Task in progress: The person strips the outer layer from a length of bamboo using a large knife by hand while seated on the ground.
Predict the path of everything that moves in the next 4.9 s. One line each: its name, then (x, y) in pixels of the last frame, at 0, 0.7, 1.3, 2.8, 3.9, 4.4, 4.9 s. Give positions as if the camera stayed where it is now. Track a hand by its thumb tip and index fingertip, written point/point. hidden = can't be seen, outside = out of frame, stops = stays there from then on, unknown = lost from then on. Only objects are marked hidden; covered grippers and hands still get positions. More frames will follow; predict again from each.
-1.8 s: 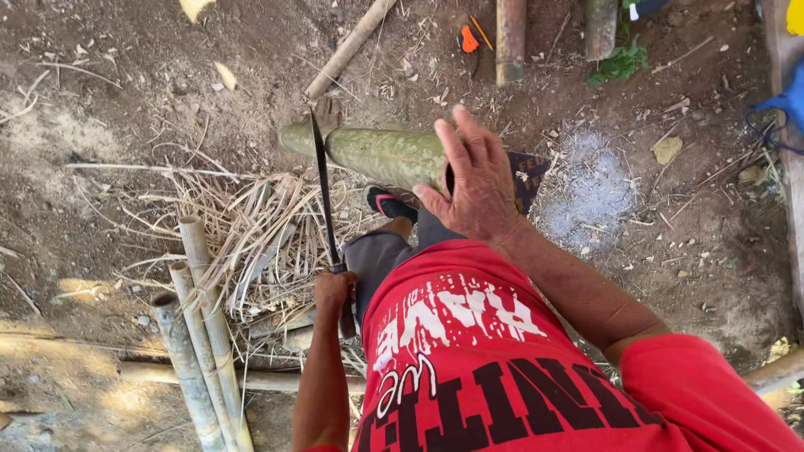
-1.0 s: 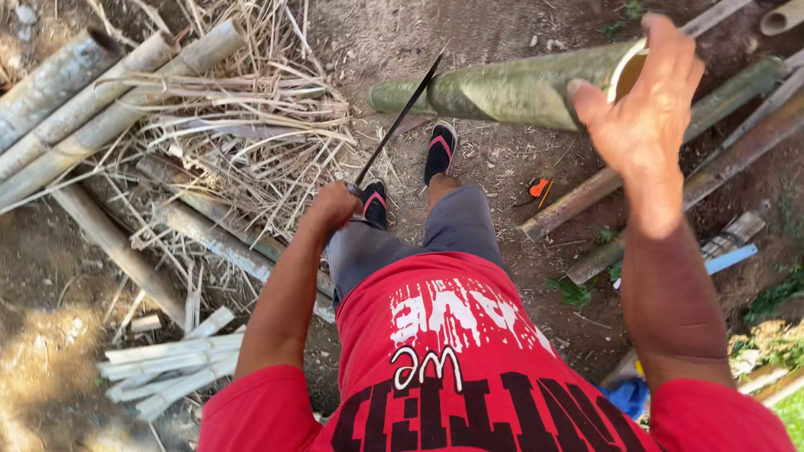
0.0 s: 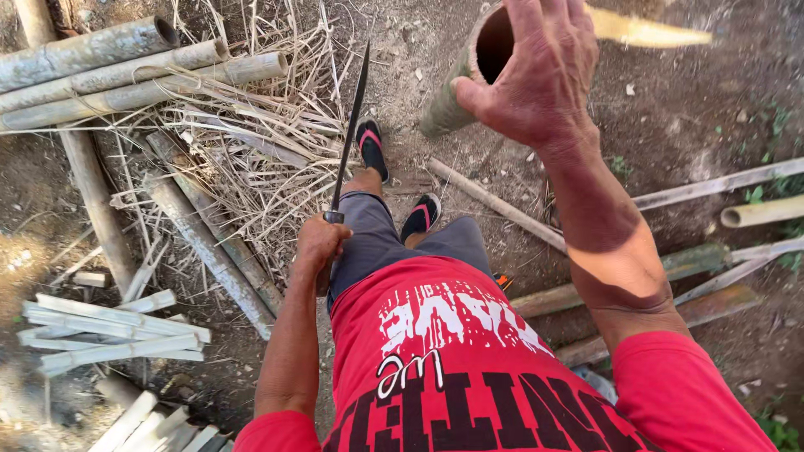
large dark-bladed knife: (343, 169) (305, 42) (370, 18) (429, 6) outside outside outside
thick green bamboo pole: (467, 82) outside outside outside outside outside outside
left hand: (349, 232)/(340, 232) (304, 106)/(299, 110) (357, 86)/(350, 84) (410, 71)/(396, 73) (416, 59)/(406, 70) (416, 7)/(405, 16) (410, 5)/(399, 9)
right hand: (477, 86)/outside outside outside outside outside outside outside

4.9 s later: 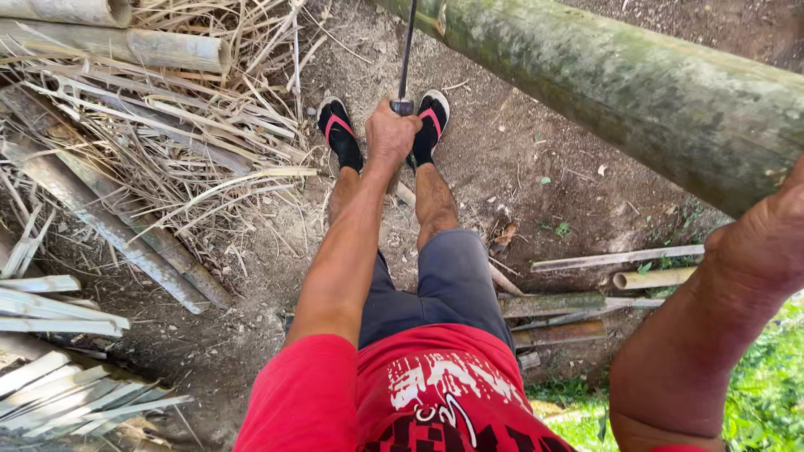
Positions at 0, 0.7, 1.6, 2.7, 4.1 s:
large dark-bladed knife: (407, 53) (407, 48) (412, 71) (417, 79) (430, 92)
thick green bamboo pole: (578, 69) (587, 54) (546, 67) (535, 111) (544, 118)
left hand: (418, 116)/(403, 105) (415, 110)/(402, 104) (396, 141)/(385, 131) (393, 139)/(382, 128) (406, 144)/(392, 126)
right hand: (795, 170)/(779, 126) (748, 235)/(762, 191) (709, 217)/(759, 156) (703, 230)/(788, 175) (718, 227)/(776, 192)

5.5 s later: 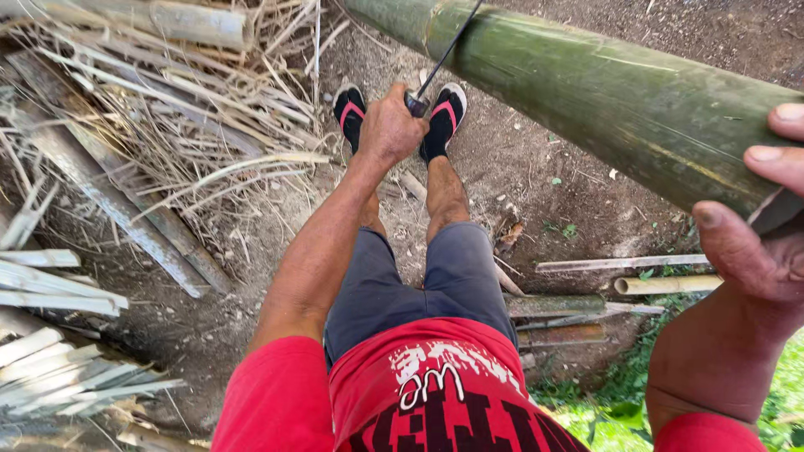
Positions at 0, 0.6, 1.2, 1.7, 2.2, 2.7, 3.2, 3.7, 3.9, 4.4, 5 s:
large dark-bladed knife: (443, 58) (428, 53) (423, 55) (411, 66) (440, 63) (385, 65) (447, 69) (436, 82) (421, 71) (420, 73) (417, 86)
thick green bamboo pole: (572, 85) (577, 65) (559, 98) (538, 106) (544, 96) (524, 75) (529, 78) (529, 110) (523, 107) (532, 111) (534, 119)
left hand: (416, 122)/(404, 110) (404, 118)/(395, 102) (412, 111)/(397, 106) (406, 120)/(398, 112) (435, 132)/(424, 119) (386, 141)/(370, 130) (418, 142)/(403, 116) (408, 143)/(398, 128) (400, 129)/(390, 118) (402, 134)/(393, 120) (411, 135)/(397, 122)
right hand: (688, 215)/(749, 164) (742, 178)/(795, 138) (706, 202)/(758, 172) (711, 201)/(769, 172) (742, 182)/(787, 153) (702, 196)/(749, 129) (735, 177)/(772, 111) (681, 222)/(773, 156) (685, 225)/(776, 162) (707, 228)/(779, 175) (718, 228)/(771, 195)

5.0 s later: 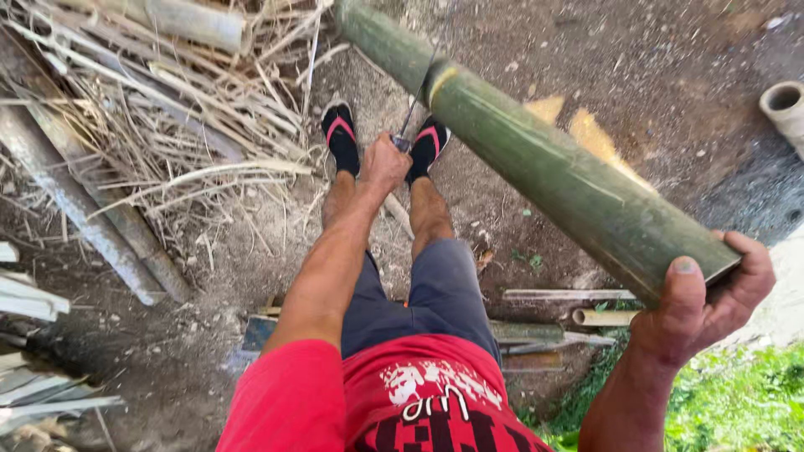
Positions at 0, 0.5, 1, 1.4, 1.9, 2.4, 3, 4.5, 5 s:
large dark-bladed knife: (415, 100) (441, 85) (401, 102) (414, 101) (417, 114) (403, 102) (405, 100) (399, 91) (389, 98)
thick green bamboo pole: (534, 151) (542, 138) (518, 150) (502, 152) (505, 165) (497, 163) (498, 156) (485, 155) (482, 159)
left hand: (405, 147)/(392, 133) (413, 154)/(400, 138) (391, 169)/(379, 155) (389, 147)/(381, 138) (385, 157)/(376, 145) (382, 147)/(371, 136) (389, 147)/(378, 137) (388, 139)/(377, 135) (375, 165)/(362, 152)
right hand: (692, 267)/(735, 241) (706, 248)/(759, 214) (680, 263)/(731, 201) (626, 298)/(673, 239) (623, 301)/(673, 243) (639, 295)/(683, 239) (659, 288)/(696, 237) (636, 278)/(689, 213) (595, 294)/(639, 241)

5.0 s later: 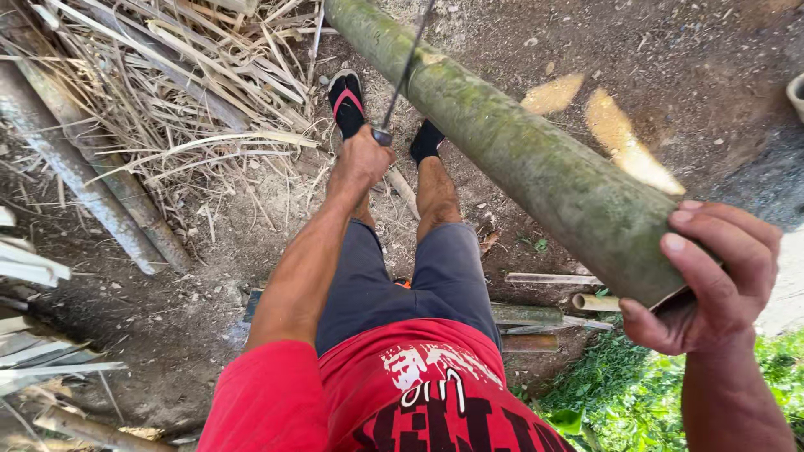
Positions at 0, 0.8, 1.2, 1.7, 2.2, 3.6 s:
large dark-bladed knife: (402, 83) (437, 111) (426, 103) (410, 64) (393, 68) (417, 86)
thick green bamboo pole: (509, 144) (504, 150) (510, 140) (530, 127) (530, 126) hidden
left hand: (385, 152)/(372, 139) (384, 162)/(377, 139) (379, 146)/(369, 135) (401, 139)/(391, 120) (385, 147)/(374, 127) (384, 138)/(372, 126)
right hand: (626, 288)/(676, 234) (620, 292)/(659, 244) (618, 293)/(659, 242) (646, 270)/(706, 195) (646, 278)/(714, 199) unknown

